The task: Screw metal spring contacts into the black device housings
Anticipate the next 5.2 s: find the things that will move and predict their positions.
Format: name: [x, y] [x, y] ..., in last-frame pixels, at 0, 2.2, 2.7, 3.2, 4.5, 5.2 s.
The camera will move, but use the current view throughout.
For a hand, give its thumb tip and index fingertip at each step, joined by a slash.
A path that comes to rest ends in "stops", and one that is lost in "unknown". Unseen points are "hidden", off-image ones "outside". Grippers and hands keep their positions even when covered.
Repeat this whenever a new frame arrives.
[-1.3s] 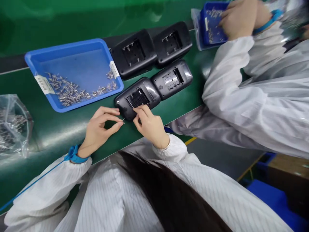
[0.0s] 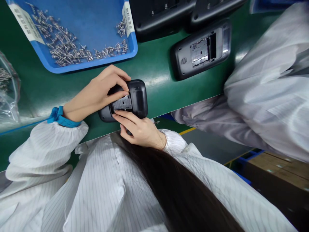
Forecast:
black device housing: [124, 101] [126, 105] [117, 118] outside outside outside
thin metal screwdriver: hidden hidden [154, 82] [149, 100] [150, 102] [148, 103]
left hand: [126, 98]/[127, 93] [126, 96]/[135, 75] [110, 136]/[123, 131] outside outside outside

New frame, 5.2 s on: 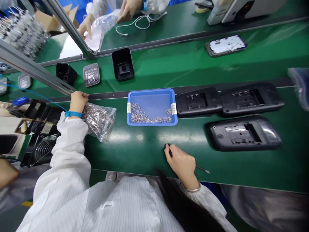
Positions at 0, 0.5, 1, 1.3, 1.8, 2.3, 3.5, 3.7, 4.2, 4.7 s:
black device housing: [244, 134] [244, 134] [244, 134] [244, 134] [251, 129] [157, 145] stops
thin metal screwdriver: [191, 162] [187, 155] [194, 157] [194, 157] [179, 158] [163, 160] [162, 162] hidden hidden hidden
left hand: [93, 90]/[89, 90] [128, 106]/[129, 105] [142, 100]/[141, 97] [142, 98]/[140, 99] [159, 144]/[157, 141] [147, 157]/[150, 157] [152, 154]/[149, 154] [150, 145]/[150, 145] [149, 141]/[148, 141] [148, 141]/[149, 140]
right hand: [168, 144]/[173, 153] [167, 143]/[172, 151] [169, 142]/[171, 148] [169, 142]/[171, 148] [239, 143]/[238, 137] [154, 155]/[151, 155] [158, 157]/[154, 153] [156, 161]/[151, 154] [153, 161]/[149, 155] [153, 162]/[149, 155]

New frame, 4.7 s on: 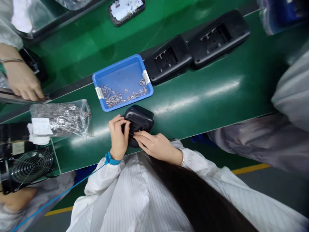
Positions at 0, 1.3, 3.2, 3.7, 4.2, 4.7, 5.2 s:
black device housing: [138, 125] [144, 127] [139, 131] [87, 98] [36, 65] stops
thin metal screwdriver: hidden hidden [169, 124] [181, 119] [182, 116] [180, 118] [167, 124]
left hand: [127, 123]/[128, 122] [144, 124]/[144, 106] [151, 146]/[146, 125] unknown

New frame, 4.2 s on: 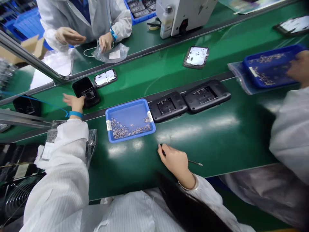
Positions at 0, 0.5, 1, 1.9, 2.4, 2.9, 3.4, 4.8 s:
black device housing: [168, 106] [168, 106] [165, 105] [144, 160] [143, 164] [147, 158] stops
thin metal screwdriver: [184, 159] [183, 158] [169, 164] [142, 175] [145, 181] hidden hidden hidden
left hand: [90, 92]/[81, 87] [132, 125]/[132, 124] [139, 144]/[141, 140] [137, 181]/[135, 174] [137, 180]/[134, 177] [141, 162]/[141, 161] [142, 153]/[142, 154] [148, 153]/[149, 137]
right hand: [160, 145]/[164, 152] [159, 145]/[162, 151] [166, 120]/[164, 109] [139, 174]/[137, 167] [140, 177]/[137, 175] [143, 176]/[139, 168] [144, 175]/[140, 168] unknown

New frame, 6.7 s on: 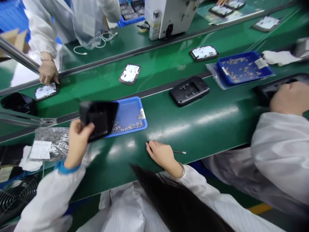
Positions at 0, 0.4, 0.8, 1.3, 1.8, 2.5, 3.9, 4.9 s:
black device housing: [98, 119] [74, 81] stops
black device housing: [190, 91] [190, 91] [190, 91] [190, 91] [158, 139] [144, 148] [146, 145] [146, 146]
thin metal screwdriver: [170, 150] [169, 146] [168, 147] [162, 150] [155, 155] hidden hidden hidden
left hand: [99, 135]/[95, 133] [96, 80]/[85, 77] [120, 119]/[119, 120] [125, 124]/[123, 123] [139, 152]/[136, 151] [130, 148]/[131, 149] [140, 147]/[140, 146] [143, 140]/[144, 140]
right hand: [149, 142]/[153, 147] [146, 139]/[150, 145] [146, 139]/[150, 146] [169, 107]/[168, 103] [153, 152]/[148, 143] [145, 127]/[137, 116] [144, 165]/[138, 154] [144, 163]/[137, 156]

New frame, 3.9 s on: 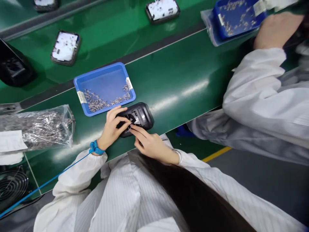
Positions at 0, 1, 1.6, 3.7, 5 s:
left hand: [129, 122]/[129, 121] [132, 114]/[132, 114] [133, 115]/[133, 115] [140, 113]/[141, 98] [139, 116]/[139, 101]
right hand: [136, 138]/[129, 130] [135, 136]/[128, 131] [136, 136]/[129, 131] [159, 55]/[142, 85] unknown

